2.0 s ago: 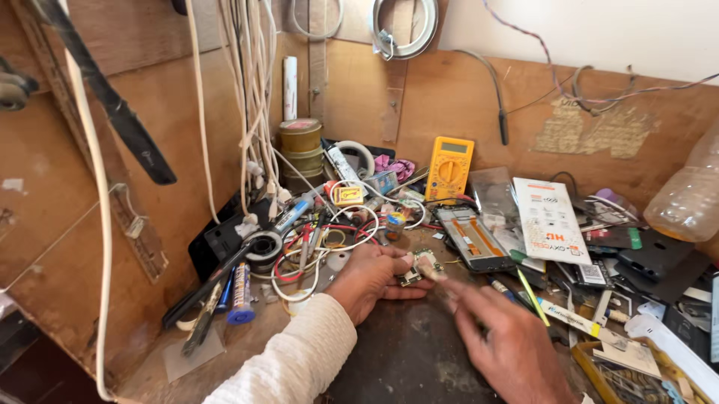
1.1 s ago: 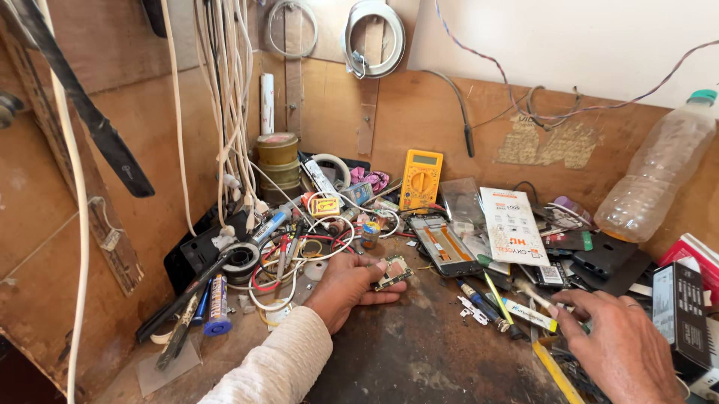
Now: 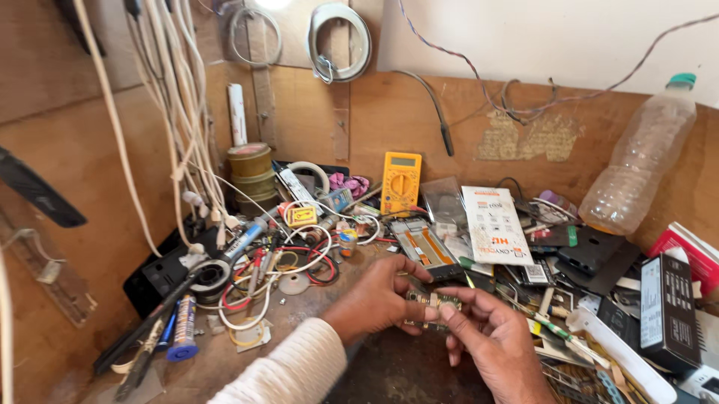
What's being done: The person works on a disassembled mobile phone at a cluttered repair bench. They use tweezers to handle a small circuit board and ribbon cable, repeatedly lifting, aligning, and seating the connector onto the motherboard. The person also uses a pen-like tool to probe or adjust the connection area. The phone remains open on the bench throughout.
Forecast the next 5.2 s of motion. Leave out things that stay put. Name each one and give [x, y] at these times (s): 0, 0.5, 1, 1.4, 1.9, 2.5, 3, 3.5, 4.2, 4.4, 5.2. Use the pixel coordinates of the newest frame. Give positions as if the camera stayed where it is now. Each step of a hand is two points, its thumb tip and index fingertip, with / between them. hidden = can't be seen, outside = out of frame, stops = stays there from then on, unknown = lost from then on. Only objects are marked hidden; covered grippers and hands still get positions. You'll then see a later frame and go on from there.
small phone circuit board: [433, 307] [492, 280] [480, 276] [482, 274] [476, 278] [463, 279] [427, 262] [378, 252] [371, 250] [370, 252] [368, 256]
open phone frame with orange ribbon cables: [425, 248] [417, 248] [413, 244] [396, 250] [350, 288] [351, 295] [347, 298] stops
left hand: [433, 312]/[425, 280] [412, 252]/[394, 255] [409, 256]/[393, 248] [384, 264]/[376, 252] [323, 296]/[345, 271] [340, 296]/[357, 264] [339, 290]/[352, 270] [341, 273]/[350, 276] stops
right hand: [447, 311]/[440, 295] [503, 286]/[509, 275] [493, 284]/[497, 270] [495, 281]/[498, 268] [490, 285]/[493, 274] [475, 286]/[479, 276] [440, 268]/[440, 257] [390, 249]/[390, 246] [387, 253]/[390, 248] [384, 255]/[388, 252] [384, 261]/[389, 259]

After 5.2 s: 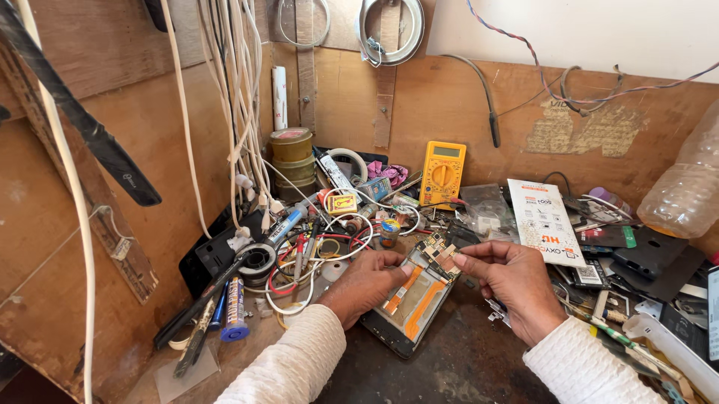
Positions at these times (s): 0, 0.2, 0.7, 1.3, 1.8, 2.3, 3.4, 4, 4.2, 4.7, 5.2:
small phone circuit board: [439, 254] [438, 254] [437, 258] [435, 258] [435, 258] [433, 260] [431, 268] stops
open phone frame with orange ribbon cables: [411, 297] [411, 298] [410, 300] [410, 299] [411, 299] [412, 298] [407, 308] [410, 314] stops
right hand: [458, 261]/[462, 258] [457, 262]/[460, 260] [453, 262]/[456, 260] [454, 263]/[455, 259] [454, 264]/[454, 260] [446, 266]/[461, 255] [440, 270]/[441, 272] [450, 259]/[447, 269] [444, 261]/[444, 274] [442, 271]/[438, 278] [436, 276]/[437, 275]

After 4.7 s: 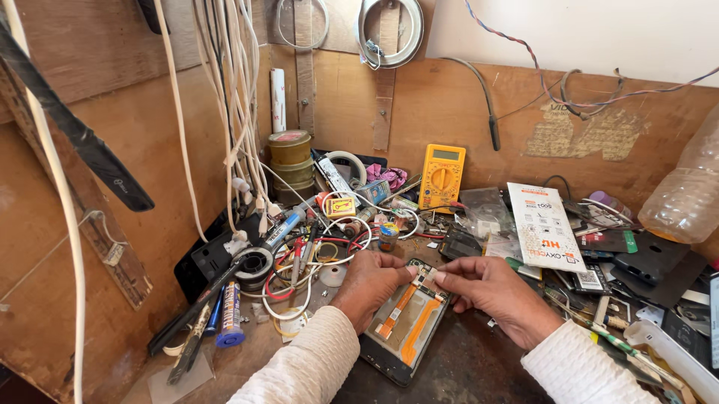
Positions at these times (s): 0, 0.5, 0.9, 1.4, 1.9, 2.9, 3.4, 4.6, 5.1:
small phone circuit board: [428, 278] [427, 279] [423, 275] [402, 262] [405, 263] [410, 264] [404, 263] stops
open phone frame with orange ribbon cables: [406, 321] [404, 322] [409, 319] [414, 308] stops
left hand: [418, 271]/[410, 271] [417, 267]/[416, 281] [408, 268]/[411, 274] [397, 261]/[401, 264] [398, 260]/[405, 265] [400, 262]/[402, 268] [395, 265]/[395, 261] [394, 264]/[388, 257] [395, 263]/[395, 260]
right hand: [439, 278]/[435, 284] [433, 282]/[434, 282] [440, 274]/[440, 269] [419, 292]/[417, 257] [416, 299]/[410, 267] [441, 287]/[436, 262] [424, 301]/[415, 268] [417, 305]/[409, 270] [408, 308]/[403, 268]

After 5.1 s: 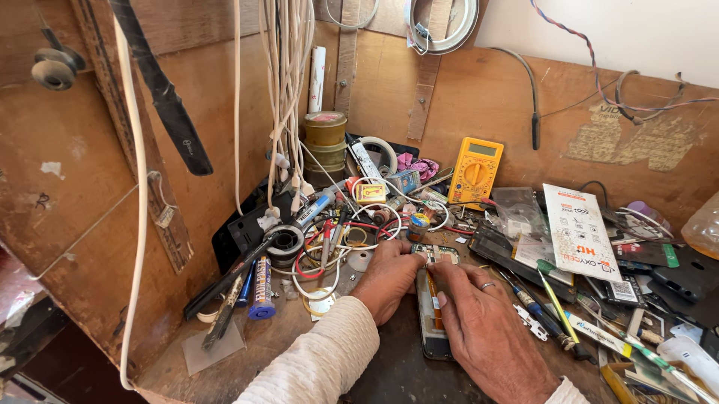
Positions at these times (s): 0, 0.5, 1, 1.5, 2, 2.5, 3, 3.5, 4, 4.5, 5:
left hand: [425, 255]/[423, 252] [426, 253]/[421, 250] [427, 256]/[431, 256] [425, 258]/[432, 255] [428, 259]/[433, 258] [427, 258]/[431, 256] [436, 265]/[434, 257] stops
right hand: [442, 300]/[440, 260] [444, 298]/[441, 257] [460, 295]/[454, 261] [449, 297]/[444, 259] [469, 339]/[453, 313] [454, 316]/[448, 278] [451, 318]/[443, 278] [479, 302]/[472, 273] [491, 300]/[488, 270] [483, 309]/[472, 275] [478, 308]/[468, 270]

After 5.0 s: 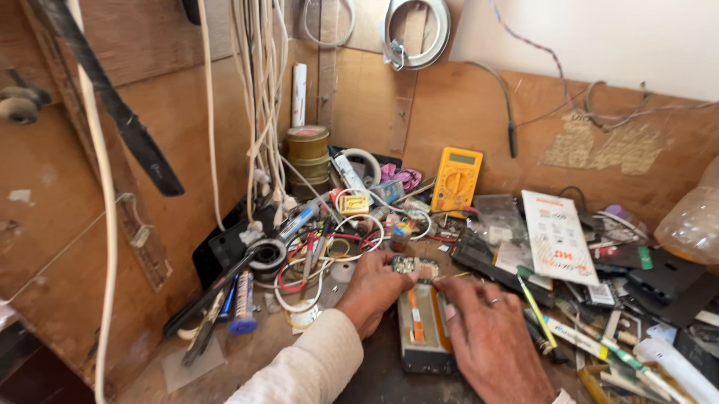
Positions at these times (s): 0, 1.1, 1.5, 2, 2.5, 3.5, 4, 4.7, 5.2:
small phone circuit board: [416, 268] [419, 271] [421, 269] [424, 270] [427, 269] [429, 273] stops
left hand: [416, 273]/[404, 255] [419, 276]/[411, 259] [417, 276]/[414, 259] [424, 275]/[416, 256] [427, 280]/[422, 256] [429, 282]/[425, 261] stops
right hand: [452, 313]/[442, 276] [511, 289]/[502, 274] [509, 288]/[502, 275] [503, 289]/[495, 275] [481, 296]/[472, 283] [476, 298]/[465, 288] [471, 286]/[467, 286] [461, 284]/[460, 285] [459, 287]/[458, 285]

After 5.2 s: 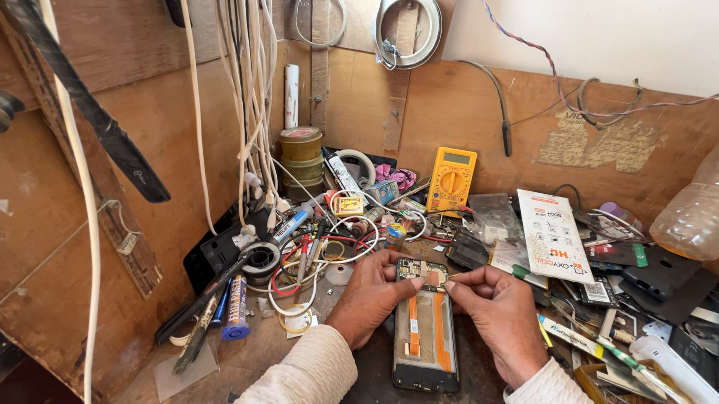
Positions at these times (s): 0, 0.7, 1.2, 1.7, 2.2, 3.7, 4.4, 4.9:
small phone circuit board: [421, 274] [422, 274] [422, 273] [422, 274] [420, 272] [411, 298] stops
open phone frame with orange ribbon cables: [424, 324] [424, 323] [424, 324] [424, 323] [423, 322] [443, 341] stops
right hand: [452, 286]/[451, 284] [454, 283]/[453, 285] [453, 284]/[453, 285] [451, 284]/[452, 286] [481, 290]/[473, 288] [452, 297]/[446, 300] [440, 287]/[440, 294] [448, 284]/[441, 289]

